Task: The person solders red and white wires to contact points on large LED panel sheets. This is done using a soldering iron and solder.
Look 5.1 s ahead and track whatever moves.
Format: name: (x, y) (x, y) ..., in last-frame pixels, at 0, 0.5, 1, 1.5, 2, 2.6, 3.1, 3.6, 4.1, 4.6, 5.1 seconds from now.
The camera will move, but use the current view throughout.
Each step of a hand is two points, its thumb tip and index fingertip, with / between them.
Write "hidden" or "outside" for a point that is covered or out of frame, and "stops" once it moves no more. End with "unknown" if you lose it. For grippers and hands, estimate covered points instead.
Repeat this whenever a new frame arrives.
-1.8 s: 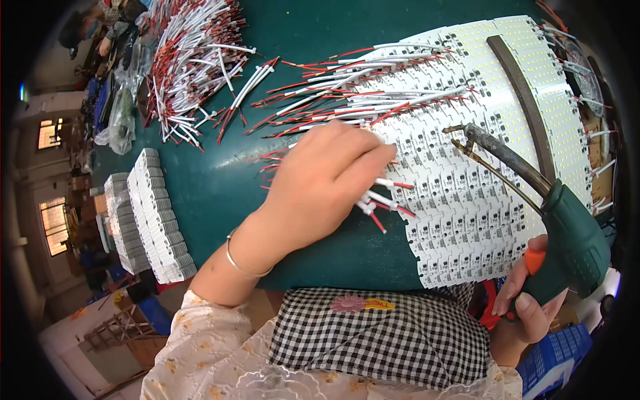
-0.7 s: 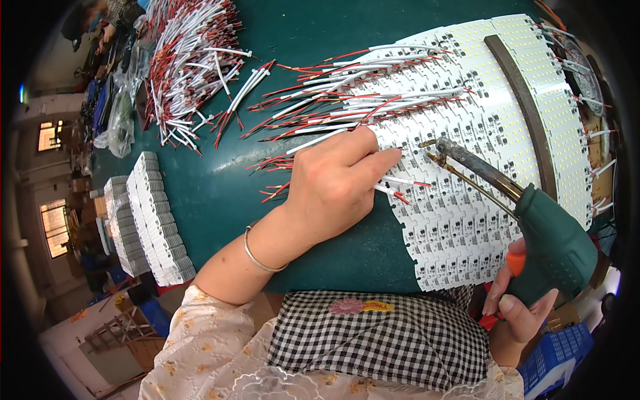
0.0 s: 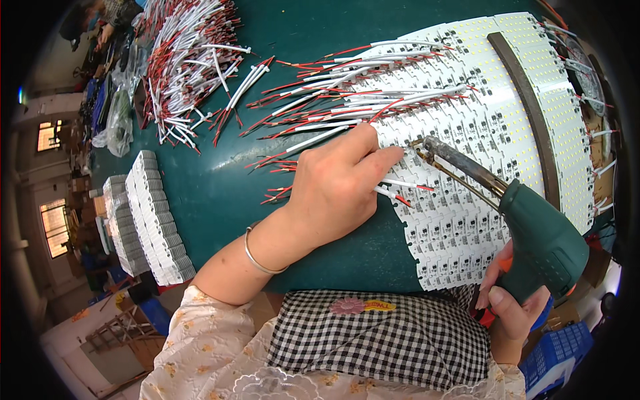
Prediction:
green soldering gun: (528, 218) (523, 214) (552, 220) (539, 234) (522, 234) (565, 230) (570, 225) (565, 228) (563, 224) (539, 216) (527, 212)
small bunch of red and white wires: (382, 186) (383, 185) (383, 184) (385, 179) (384, 182) (386, 185) (349, 169) (397, 168) (400, 174) stops
left hand: (360, 168)/(396, 152) (363, 166)/(399, 152) (364, 166)/(399, 151) (359, 165)/(401, 157) (361, 164)/(399, 159) (366, 166)/(400, 160) (352, 133)/(378, 113) (376, 152)/(403, 139) (374, 155)/(402, 148) (380, 156)/(408, 149) (380, 155)/(409, 147)
right hand: (493, 289)/(506, 242) (490, 283)/(506, 235) (513, 286)/(526, 235) (499, 301)/(517, 251) (485, 301)/(503, 252) (520, 302)/(538, 238) (532, 295)/(546, 237) (527, 295)/(542, 239) (527, 289)/(541, 235) (511, 287)/(525, 235) (495, 288)/(513, 235)

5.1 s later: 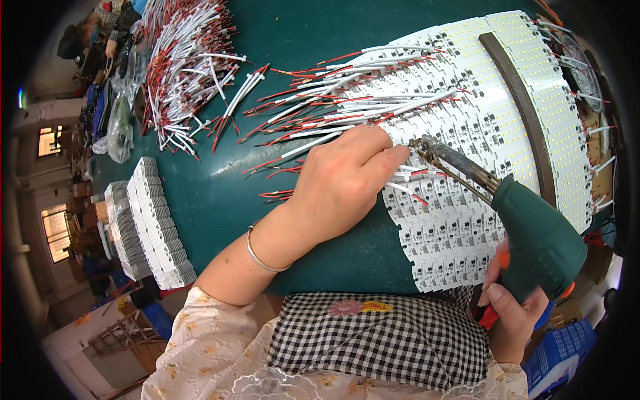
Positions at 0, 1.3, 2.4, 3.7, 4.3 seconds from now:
green soldering gun: (523, 213) (526, 234) (577, 226) (560, 221) (565, 231)
small bunch of red and white wires: (394, 179) (396, 187) (362, 144) (345, 133) (394, 197)
left hand: (374, 159)/(402, 151) (378, 168)/(401, 160) (370, 125)/(378, 110) (353, 121)/(375, 100) (386, 175)/(419, 155)
right hand: (491, 289)/(509, 236) (490, 301)/(510, 251) (536, 296)/(553, 237) (525, 289)/(542, 247) (527, 297)/(550, 239)

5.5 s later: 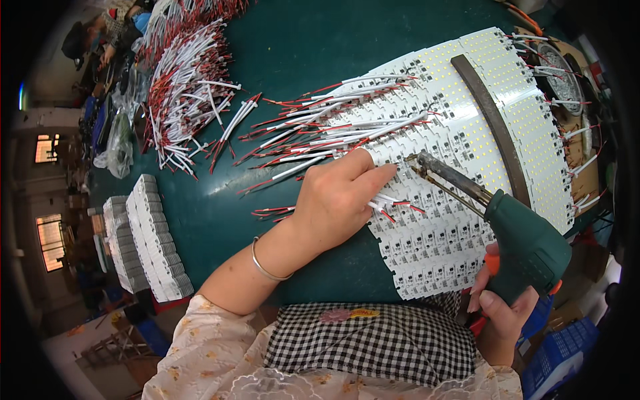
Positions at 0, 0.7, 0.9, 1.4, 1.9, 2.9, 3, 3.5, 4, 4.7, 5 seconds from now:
green soldering gun: (515, 224) (504, 220) (513, 221) (532, 233) (513, 240) (557, 228) (557, 229) (551, 232) (528, 228) (512, 222) (519, 222)
small bunch of red and white wires: (378, 202) (381, 202) (381, 203) (383, 209) (379, 206) (386, 204) (383, 198) (381, 180) (380, 190) stops
left hand: (366, 188)/(387, 171) (365, 187)/(386, 170) (365, 187)/(387, 169) (373, 185)/(389, 171) (372, 187)/(394, 175) (388, 197)/(401, 175) (383, 188)/(395, 166) (370, 172)/(394, 163) (367, 179)/(401, 165) stops
right hand: (484, 293)/(499, 243) (477, 289)/(491, 239) (479, 289)/(492, 241) (500, 297)/(512, 249) (479, 305)/(491, 257) (517, 300)/(531, 244) (518, 300)/(531, 242) (518, 297)/(532, 245) (499, 293)/(510, 244) (482, 292)/(496, 244) (487, 291)/(500, 243)

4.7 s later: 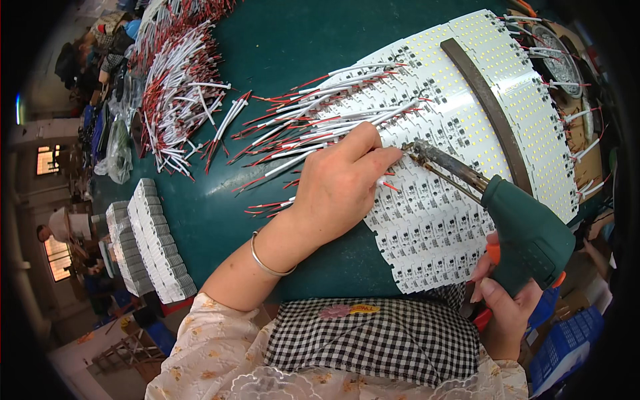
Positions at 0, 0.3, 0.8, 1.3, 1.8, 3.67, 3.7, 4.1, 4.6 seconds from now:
green soldering gun: (514, 211) (521, 211) (532, 228) (513, 230) (512, 214) (508, 190) (483, 175) (480, 160) (476, 158)
small bunch of red and white wires: (378, 180) (377, 180) (378, 175) (384, 178) (351, 177) (421, 260) (422, 259) (411, 242) (407, 246)
left hand: (360, 172)/(395, 153) (359, 172)/(395, 152) (361, 171)/(400, 158) (362, 173)/(399, 160) (356, 167)/(380, 157) (446, 295)/(453, 225) (446, 292)/(454, 225) (434, 275)/(443, 208) (435, 265)/(441, 224)
right hand: (484, 285)/(498, 234) (488, 284)/(502, 232) (500, 295)/(517, 242) (481, 297)/(498, 248) (484, 290)/(495, 271) (478, 329)/(506, 264) (473, 341)/(497, 283) (549, 299)/(562, 297) (545, 289)/(558, 288)

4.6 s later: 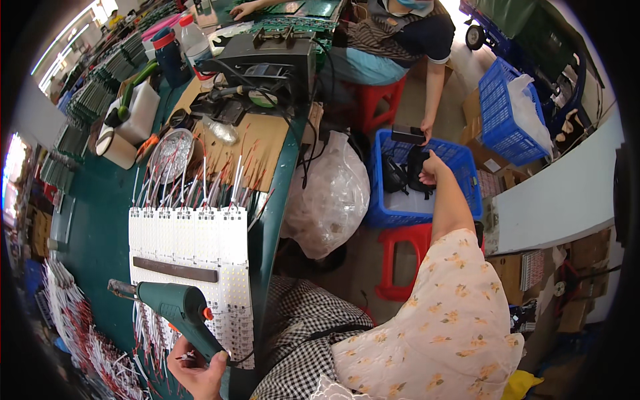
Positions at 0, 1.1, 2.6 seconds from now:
green soldering gun: (168, 302) (175, 299) (194, 287)
small bunch of red and white wires: (187, 358) (192, 356) (213, 351)
left hand: (221, 348)/(198, 333) (226, 349)/(205, 335) (240, 343)/(210, 320)
right hand: (424, 172)/(431, 151) (420, 166)/(427, 146) (236, 342)/(216, 316)

